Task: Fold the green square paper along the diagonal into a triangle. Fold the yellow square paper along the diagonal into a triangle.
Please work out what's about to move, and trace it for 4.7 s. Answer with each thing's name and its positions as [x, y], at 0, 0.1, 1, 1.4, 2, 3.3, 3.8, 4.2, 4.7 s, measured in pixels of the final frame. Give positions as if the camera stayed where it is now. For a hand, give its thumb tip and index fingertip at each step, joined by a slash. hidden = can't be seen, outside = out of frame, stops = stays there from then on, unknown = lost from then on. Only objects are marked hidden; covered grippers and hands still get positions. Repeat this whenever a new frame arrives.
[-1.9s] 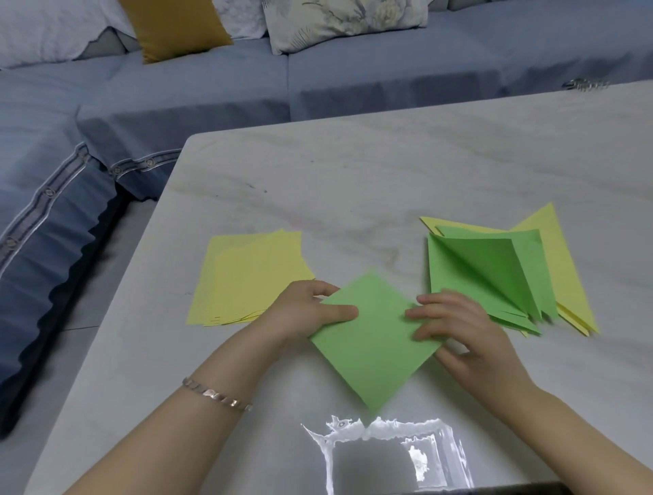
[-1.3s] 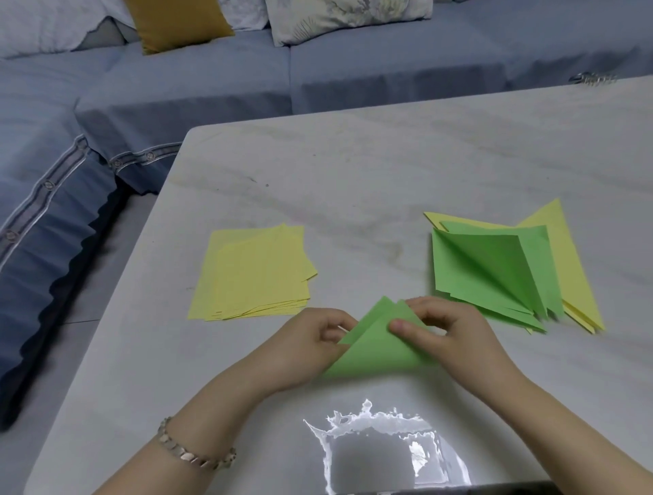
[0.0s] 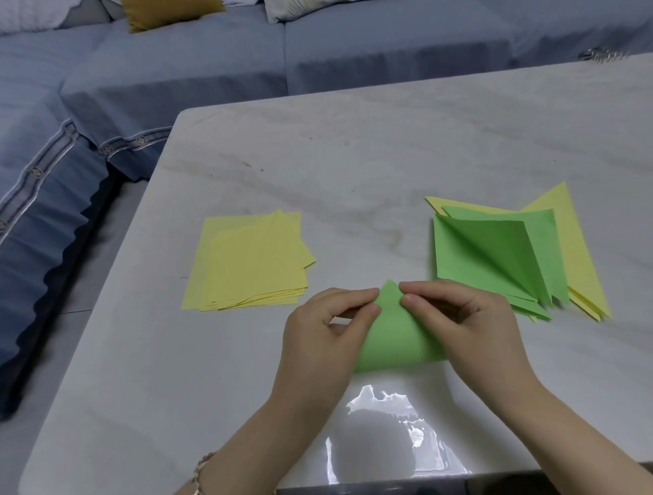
green square paper: [394, 335] [393, 335] [373, 331] [366, 327] [359, 331] [384, 325] [385, 326] [381, 323] [490, 217]
left hand: [380, 305]/[394, 293] [383, 308]/[394, 293] [359, 322]/[368, 317] [326, 366]/[363, 343] [275, 370]/[301, 359] [360, 323]/[369, 279] [357, 322]/[362, 295] [354, 327]/[358, 303] [294, 286]/[258, 240]
right hand: [397, 299]/[395, 292] [398, 300]/[396, 292] [374, 298]/[375, 301] [372, 296]/[374, 300] [372, 295]/[372, 297] [418, 356]/[413, 348] [479, 329]/[483, 353] [385, 337]/[404, 308] [484, 245]/[488, 223]

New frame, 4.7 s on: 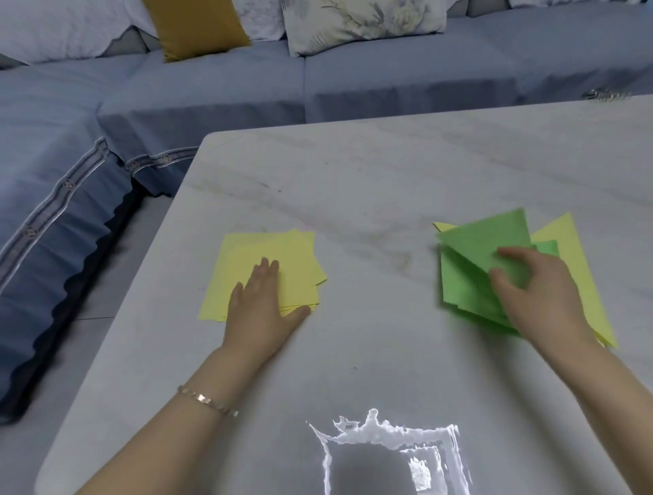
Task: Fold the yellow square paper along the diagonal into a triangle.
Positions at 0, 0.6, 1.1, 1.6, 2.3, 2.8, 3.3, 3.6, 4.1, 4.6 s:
green square paper: [495, 243] [503, 271] stops
yellow square paper: [281, 265] [276, 276] [293, 279] [387, 353] [391, 340] [399, 352] [403, 353] [400, 352] [397, 345] [387, 346]
left hand: [306, 301]/[275, 256] [283, 309]/[279, 281] [267, 315]/[280, 308] [372, 305]/[362, 300] [383, 324]/[391, 328] [395, 323]/[397, 303] [396, 320]/[400, 301] [391, 318]/[397, 300] [386, 311]/[395, 302] [372, 347]/[380, 340]
right hand: [490, 270]/[494, 249] [400, 323]/[392, 320] [389, 342]/[376, 317] [413, 345]/[395, 346] [402, 330]/[406, 348] [399, 319]/[409, 313] [400, 320]/[405, 310] [398, 323]/[401, 313] [391, 309]/[390, 301] [381, 313]/[381, 316]

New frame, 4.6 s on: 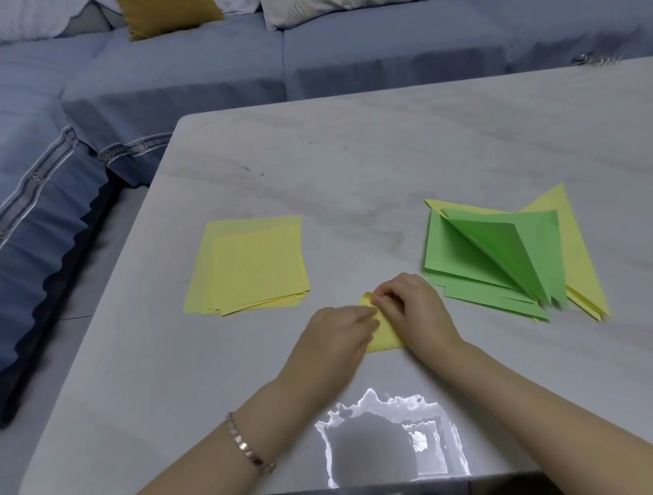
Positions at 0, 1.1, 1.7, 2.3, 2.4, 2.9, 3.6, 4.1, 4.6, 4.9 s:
yellow square paper: [382, 331] [379, 330] [375, 347] [373, 339] [372, 342] [363, 353] [368, 343] [386, 338] [383, 338] [373, 335]
left hand: [366, 333]/[374, 325] [369, 295]/[377, 282] [360, 320]/[370, 303] [340, 387]/[383, 353] [338, 380]/[375, 358] [284, 381]/[315, 376] [354, 336]/[358, 319] [353, 332]/[356, 319] [354, 333]/[359, 316] [355, 342]/[359, 313]
right hand: [373, 297]/[374, 300] [378, 293]/[377, 285] [374, 302]/[368, 303] [373, 302]/[369, 303] [374, 303]/[369, 304] [374, 304]/[370, 305] [373, 341]/[367, 335] [419, 371]/[414, 357] [453, 358]/[449, 360] [384, 353]/[401, 313]

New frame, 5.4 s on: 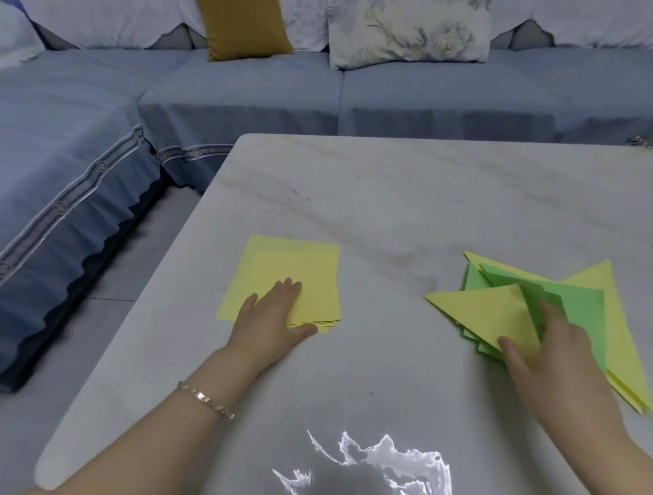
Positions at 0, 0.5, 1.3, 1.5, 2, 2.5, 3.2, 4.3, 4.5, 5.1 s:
yellow square paper: [495, 314] [479, 330] stops
yellow square paper: [296, 281] [325, 305] [399, 387] [418, 403] [432, 408] [432, 400] [437, 403] [392, 377] [390, 376] [400, 380]
left hand: [316, 318]/[299, 272] [309, 314]/[322, 313] [399, 355]/[408, 308] [412, 348]/[407, 375] [414, 369]/[422, 349] [410, 363]/[426, 344] [416, 359]/[430, 347] [369, 418]/[377, 400] [363, 409]/[362, 392] [382, 384]/[375, 357]
right hand: [502, 341]/[534, 307] [419, 352]/[421, 302] [431, 399]/[425, 396] [417, 380]/[424, 385] [424, 368]/[432, 366] [424, 365]/[428, 351] [418, 348]/[420, 344] [404, 335]/[400, 338] [404, 336]/[401, 340] [407, 344]/[403, 340]

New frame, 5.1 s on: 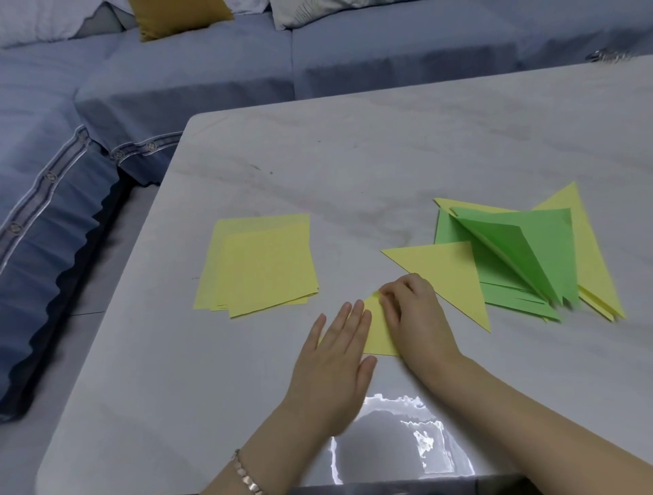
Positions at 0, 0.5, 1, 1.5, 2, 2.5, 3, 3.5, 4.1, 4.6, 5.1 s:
yellow square paper: [377, 332] [389, 329] [389, 330] [409, 314] [471, 273] stops
yellow square paper: [268, 268] [268, 268] [268, 268] [268, 268] [268, 254] [367, 308] [346, 331] [357, 344] [389, 349] [390, 340] [389, 333]
left hand: [365, 340]/[359, 316] [366, 341]/[358, 314] [368, 345]/[361, 315] [331, 309]/[310, 262] [274, 279]/[278, 280] [311, 283]/[301, 271] [323, 284]/[314, 257] [332, 291]/[338, 279] [385, 316]/[385, 297] [382, 301]/[391, 286] [377, 294]/[388, 284]
right hand: [388, 298]/[384, 295] [415, 367]/[411, 354] [413, 335]/[423, 305] [421, 299]/[434, 279] [435, 310]/[427, 285] [402, 321]/[385, 316] [425, 335]/[412, 329] [396, 378]/[381, 365] [388, 321]/[399, 322] [388, 305]/[389, 294] [388, 298]/[381, 288]

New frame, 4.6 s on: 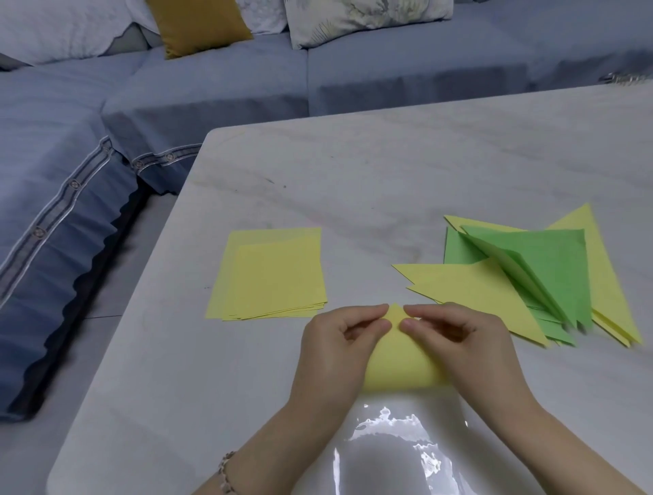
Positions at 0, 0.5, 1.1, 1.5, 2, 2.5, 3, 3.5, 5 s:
yellow square paper: [399, 357] [397, 351] [388, 348] [384, 350] [374, 343] [377, 353] [386, 350] [403, 353] [457, 279]
left hand: [391, 318]/[401, 303] [386, 310]/[398, 301] [372, 310]/[381, 299] [366, 311]/[375, 303] [389, 377]/[391, 357] [324, 394]/[324, 384] [371, 345]/[367, 326] [375, 345]/[371, 324] [288, 287]/[286, 289]
right hand: [397, 322]/[398, 311] [397, 315]/[391, 305] [378, 306]/[376, 308] [378, 306]/[376, 312] [386, 314]/[382, 318] [389, 313]/[381, 321] [391, 334]/[385, 313] [461, 401]/[459, 387] [460, 312]/[459, 292]

